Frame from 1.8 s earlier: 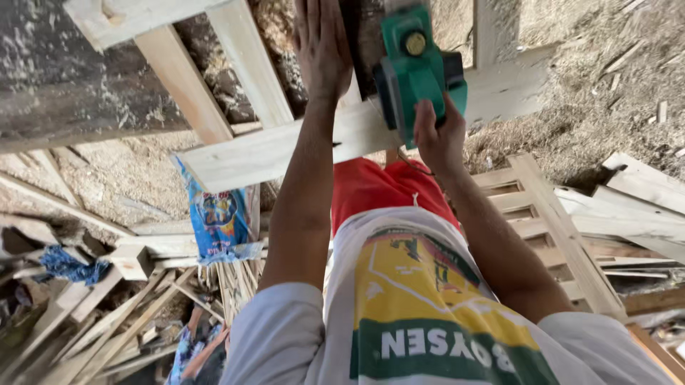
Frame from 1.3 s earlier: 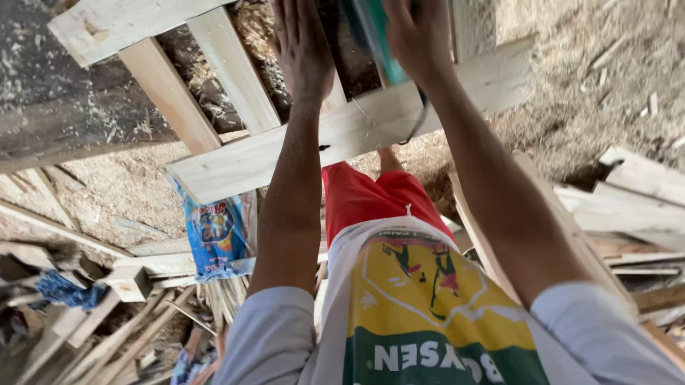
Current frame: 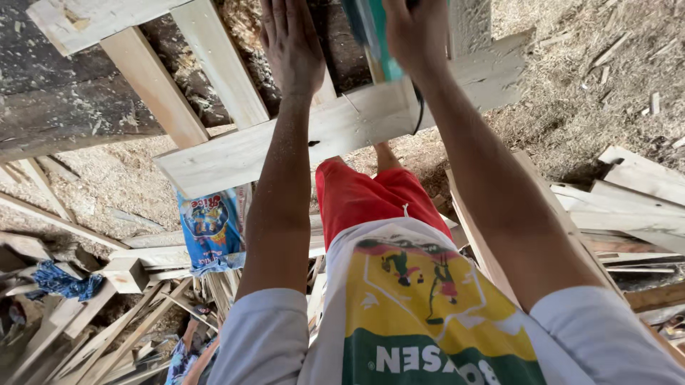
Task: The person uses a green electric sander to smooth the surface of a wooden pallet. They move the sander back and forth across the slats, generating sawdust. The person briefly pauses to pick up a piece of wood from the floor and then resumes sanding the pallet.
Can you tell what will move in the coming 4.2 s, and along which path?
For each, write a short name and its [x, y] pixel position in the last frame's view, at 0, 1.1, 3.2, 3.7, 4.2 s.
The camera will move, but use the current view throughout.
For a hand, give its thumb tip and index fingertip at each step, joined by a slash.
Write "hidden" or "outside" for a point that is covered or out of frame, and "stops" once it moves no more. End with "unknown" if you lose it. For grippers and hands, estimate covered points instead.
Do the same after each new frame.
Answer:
green electric planer (sander): hidden hidden hidden [508, 19] [493, 3]
pale slatted wooden panel: [298, 62] [299, 57] [295, 44] stops
left hand: [306, 16]/outside [309, 11]/outside [329, 23]/[284, 2] [328, 20]/[281, 2] [325, 35]/[284, 14]

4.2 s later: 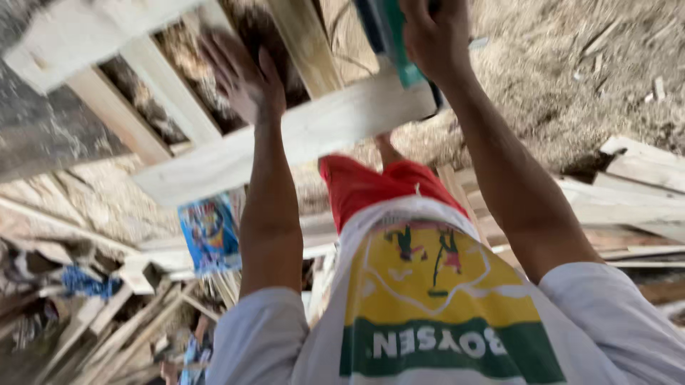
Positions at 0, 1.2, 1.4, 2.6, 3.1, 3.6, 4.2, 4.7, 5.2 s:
green electric planer (sander): [398, 27] [579, 184] [594, 196] outside outside outside outside stops
pale slatted wooden panel: [236, 70] [243, 56] [242, 66] [242, 73] [247, 86] [246, 76] [280, 55] [291, 47] [237, 26]
left hand: [263, 59]/[217, 46] [290, 10]/outside outside outside [251, 34]/[219, 67] outside outside [552, 32]/[530, 28] [489, 79]/[459, 65]
right hand: outside/[412, 22] [667, 197]/[615, 194] [663, 208]/[630, 209] outside outside outside outside outside outside

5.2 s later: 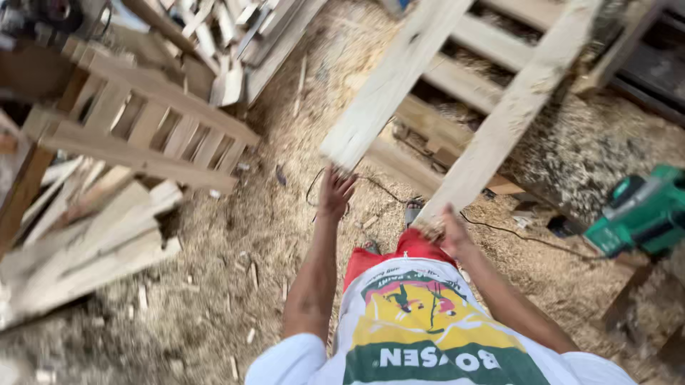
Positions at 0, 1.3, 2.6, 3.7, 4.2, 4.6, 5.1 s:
pale slatted wooden panel: [466, 83] [462, 97] stops
slatted wooden panel with grey grain: [148, 126] [148, 126] [111, 125] [221, 130] [291, 73] [368, 134] [429, 68]
left hand: [327, 168]/[341, 169] [220, 298]/[231, 297] [115, 185]/[115, 201] [135, 146]/[145, 131] outside [305, 11]/[331, 30] outside/[392, 6]
right hand: [447, 201]/[425, 211] [281, 187]/[295, 190] [103, 87]/[94, 67] [256, 112]/[261, 112] [333, 168]/[344, 168] unknown

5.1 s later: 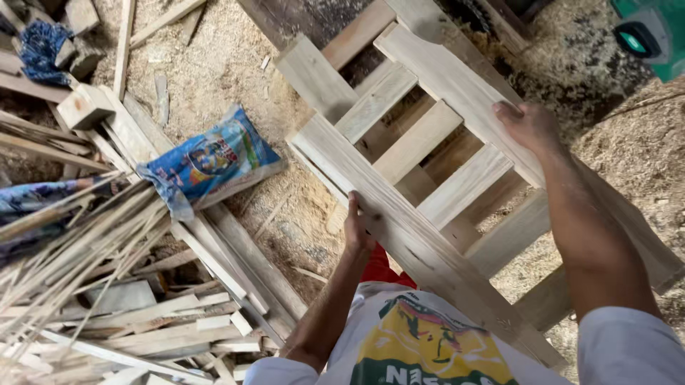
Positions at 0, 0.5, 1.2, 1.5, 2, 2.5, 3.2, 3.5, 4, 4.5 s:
green electric planer (sander): [651, 34] hidden hidden hidden hidden outside outside [444, 366] [440, 365] outside
slatted wooden panel with grey grain: [462, 187] [432, 112] [443, 133] [462, 132] [458, 132] [476, 128] [469, 137] [434, 169] [439, 174] [424, 163]
left hand: [349, 198]/[359, 196] [330, 155]/[328, 168] [350, 160]/[363, 169] [387, 182]/[394, 197] [421, 230]/[402, 212] [523, 244]/[567, 207] [482, 250]/[522, 202] [334, 179]/[334, 118] [318, 172]/[338, 116] [312, 175]/[340, 125]
right hand: [494, 105]/[509, 120] [546, 90]/[546, 96] [534, 204]/[528, 207] [620, 150]/[635, 159] unknown

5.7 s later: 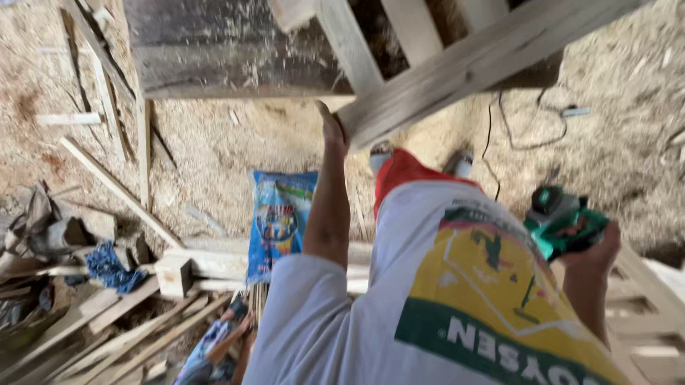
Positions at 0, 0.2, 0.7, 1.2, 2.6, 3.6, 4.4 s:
green electric planer (sander): [562, 221] [568, 221] [559, 224] [558, 236] [631, 267] [644, 234] [525, 163]
slatted wooden panel with grey grain: [460, 27] [478, 7] [429, 35] outside outside outside outside
left hand: [318, 109]/[333, 118] [301, 105]/[321, 113] [311, 106]/[333, 110] [367, 150]/[351, 93] outside [562, 100]/[549, 85] [318, 124]/[333, 133]
right hand: [615, 213]/[584, 219] [623, 216]/[593, 216] [615, 229]/[583, 225] [609, 242]/[583, 234] [674, 287]/[652, 272] outside/[664, 224] [565, 149]/[535, 148]

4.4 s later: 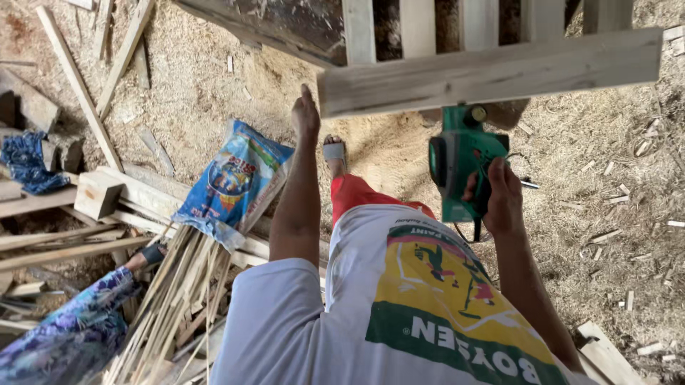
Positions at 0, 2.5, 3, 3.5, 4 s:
green electric planer (sander): [467, 166] outside [372, 55] [363, 45] [355, 35]
slatted wooden panel with grey grain: [478, 27] [480, 45] [485, 32] [482, 43] [484, 39]
left hand: [304, 86]/[315, 104] [319, 74]/[331, 92] [321, 70]/[329, 83] stops
right hand: [501, 160]/[478, 157] outside/[368, 10] [378, 67]/[372, 77] unknown

